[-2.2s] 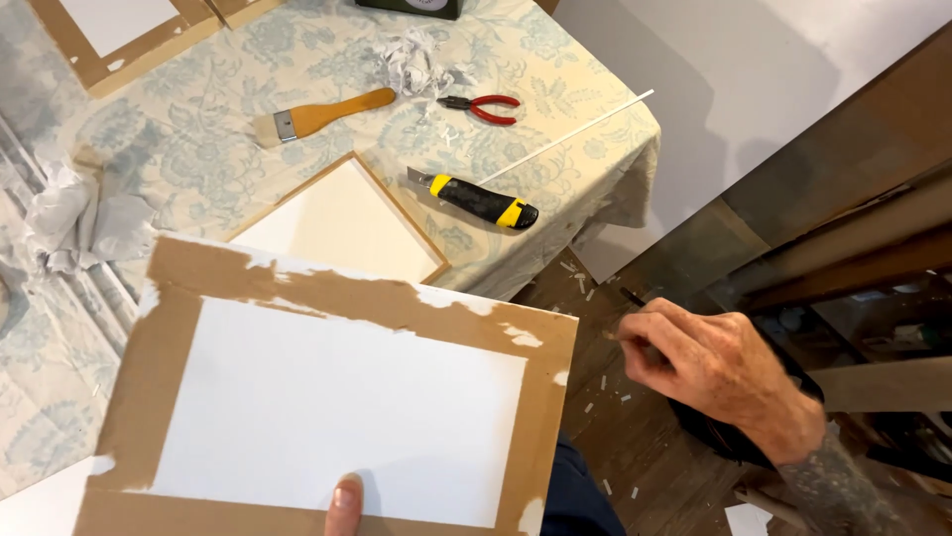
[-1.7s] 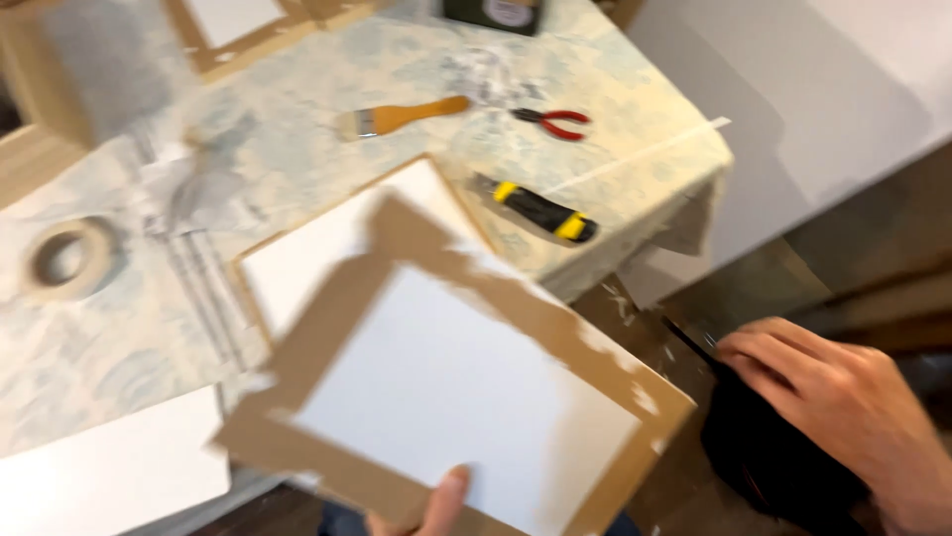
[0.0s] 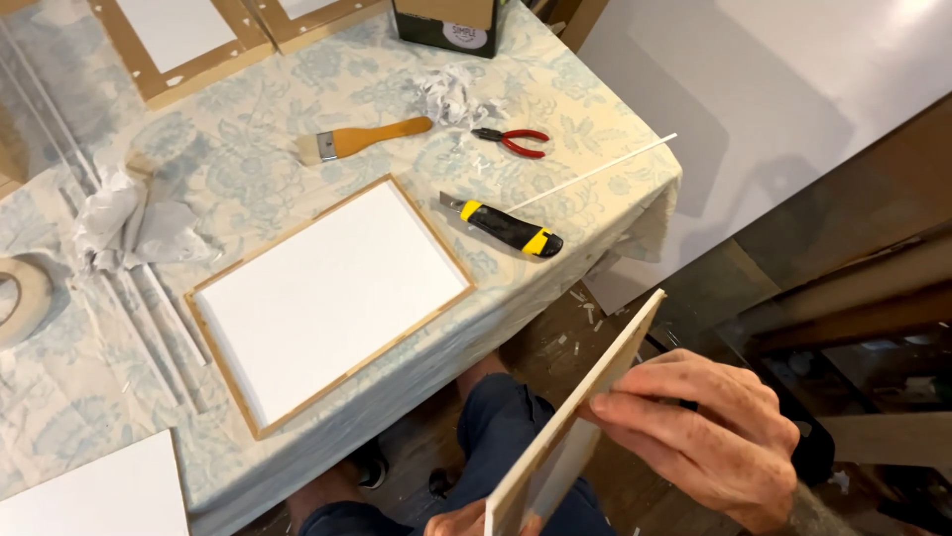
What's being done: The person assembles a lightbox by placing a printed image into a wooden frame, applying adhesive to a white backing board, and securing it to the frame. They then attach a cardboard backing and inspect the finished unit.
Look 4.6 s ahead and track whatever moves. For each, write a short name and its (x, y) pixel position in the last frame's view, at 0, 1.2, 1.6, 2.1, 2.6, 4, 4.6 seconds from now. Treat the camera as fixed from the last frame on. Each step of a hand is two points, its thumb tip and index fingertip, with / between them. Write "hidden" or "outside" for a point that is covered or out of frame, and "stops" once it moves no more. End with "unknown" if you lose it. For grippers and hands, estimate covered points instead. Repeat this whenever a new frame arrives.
white backing board with brown tape border: (565, 439) (558, 447) (543, 469) (525, 457) (568, 465) (562, 476) (563, 476)
left hand: (535, 519)/(526, 503) outside/(524, 458) (504, 511)/outside (472, 472)/(409, 499) (530, 473)/(486, 490) (519, 511)/(490, 509) (521, 506)/(490, 499)
right hand: (593, 414)/(600, 396) (603, 455)/(593, 423) (595, 390)/(604, 392) (731, 372)/(719, 342) (668, 362)/(652, 353) (638, 372)/(643, 369) (632, 368)/(643, 365)

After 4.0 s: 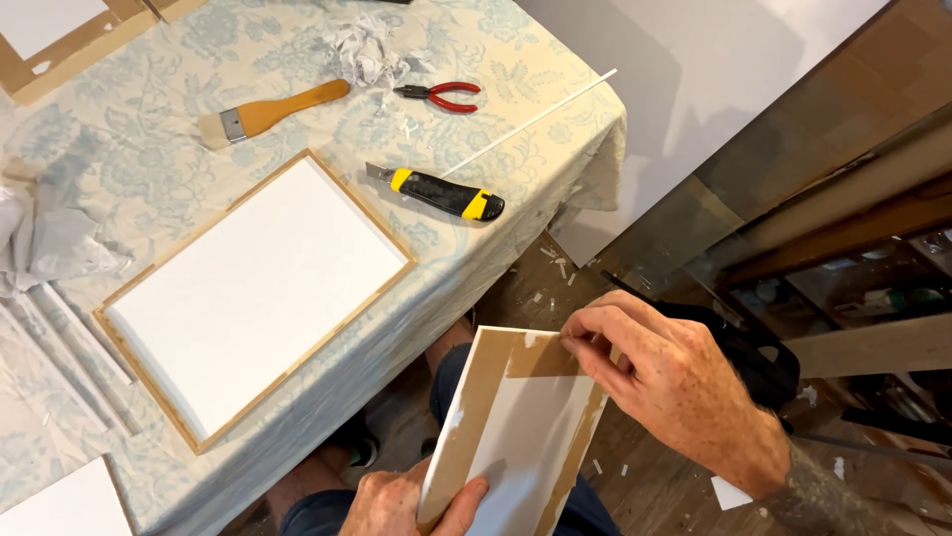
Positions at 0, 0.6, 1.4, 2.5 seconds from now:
left hand: (478, 488)/(450, 489) (478, 484)/(449, 479) (459, 473)/(412, 495) (470, 479)/(433, 497)
right hand: (571, 339)/(576, 336) (568, 334)/(578, 330) (653, 339)/(663, 329) (570, 334)/(577, 336)

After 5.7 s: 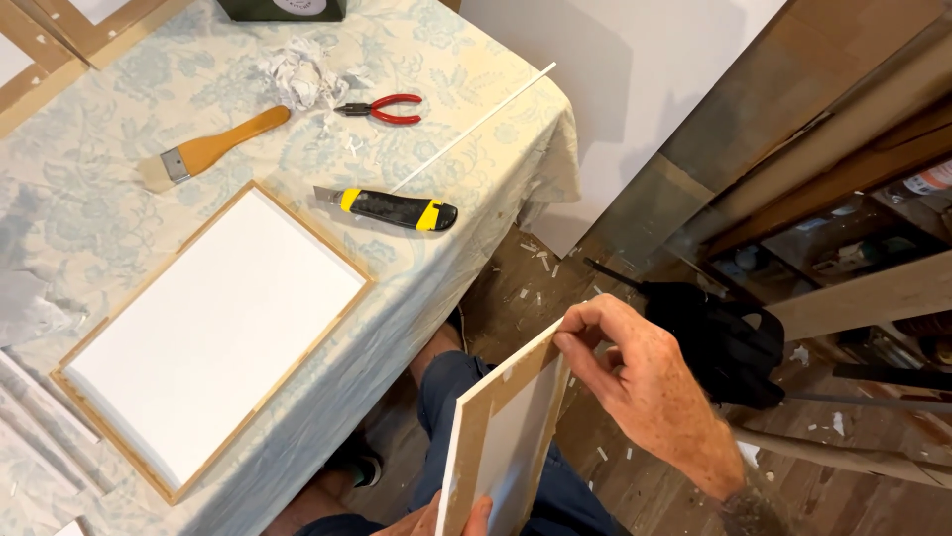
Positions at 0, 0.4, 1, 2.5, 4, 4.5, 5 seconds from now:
white backing board with brown tape border: hidden (475, 440) (460, 457) (459, 458) (458, 460) (456, 454) (453, 452)
right hand: (565, 340)/(562, 340) (659, 312)/(657, 304) (553, 339)/(547, 311) (548, 332)/(542, 320) (553, 322)/(550, 315) (553, 347)/(556, 337) (569, 354)/(590, 347)

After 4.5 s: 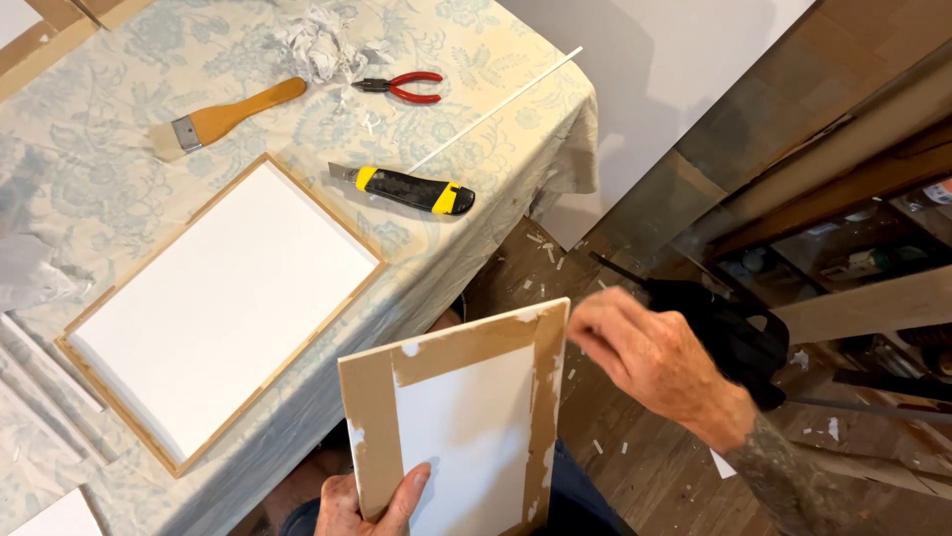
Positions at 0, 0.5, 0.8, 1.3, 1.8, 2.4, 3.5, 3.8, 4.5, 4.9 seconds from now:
white backing board with brown tape border: (464, 439) (462, 437) (453, 427) (465, 423) (465, 374) (427, 393) (433, 401) (447, 397) (497, 364) (508, 353)
left hand: (422, 479)/(373, 514) (420, 466)/(357, 502) (383, 435)/(388, 460) (370, 440)/(373, 483) (456, 466)/(427, 400) (431, 449)/(417, 387) (458, 422)/(431, 377) (464, 428)/(442, 378) (483, 432)/(472, 369) (496, 423)/(486, 361)
right hand: (573, 336)/(577, 326) (590, 343)/(613, 338) (589, 316)/(602, 314) (617, 310)/(629, 302) (485, 393)/(491, 377) (484, 373)/(483, 367) (504, 351)/(509, 358) (513, 352)/(516, 362) (628, 326)/(622, 313) (517, 345)/(519, 343)

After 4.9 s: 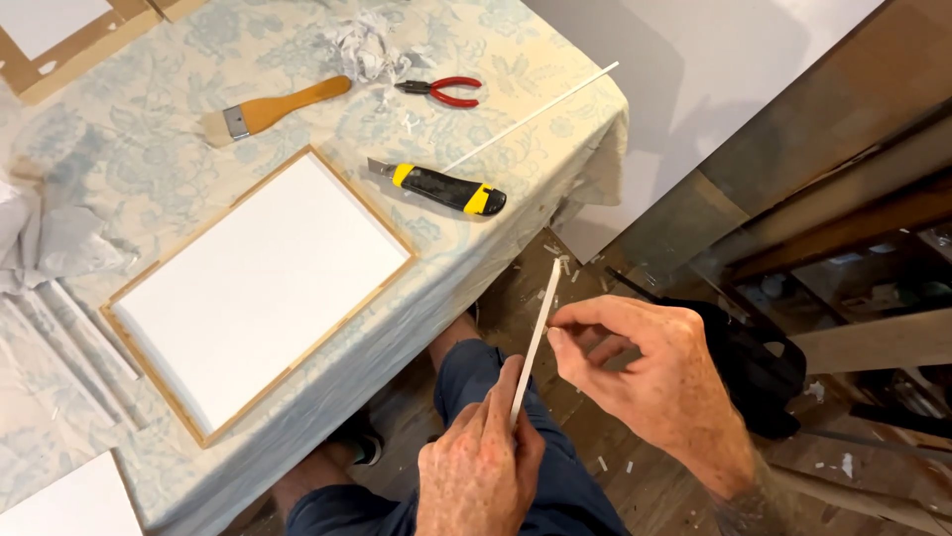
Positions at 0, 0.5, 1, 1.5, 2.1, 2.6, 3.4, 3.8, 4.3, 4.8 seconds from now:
white backing board with brown tape border: (534, 350) (518, 346) (539, 397) (543, 356) (502, 288) (409, 225) (339, 218) (393, 233) (400, 276) (485, 313)
left hand: (518, 418)/(513, 356) (515, 414)/(498, 355) (486, 409)/(474, 433) (401, 318)/(451, 307) (389, 280)/(406, 259) (320, 305)/(342, 276) (263, 332)/(272, 295) (280, 319)/(291, 312) (320, 320)/(327, 316) (345, 323)/(352, 314)
right hand: (553, 336)/(554, 334) (545, 334)/(547, 341) (712, 281)/(692, 283) (744, 293)/(726, 288) (815, 342)/(802, 351) (520, 498)/(559, 493) (530, 466)/(541, 466) (605, 427)/(597, 404) (634, 401)/(662, 339) (627, 413)/(696, 285)

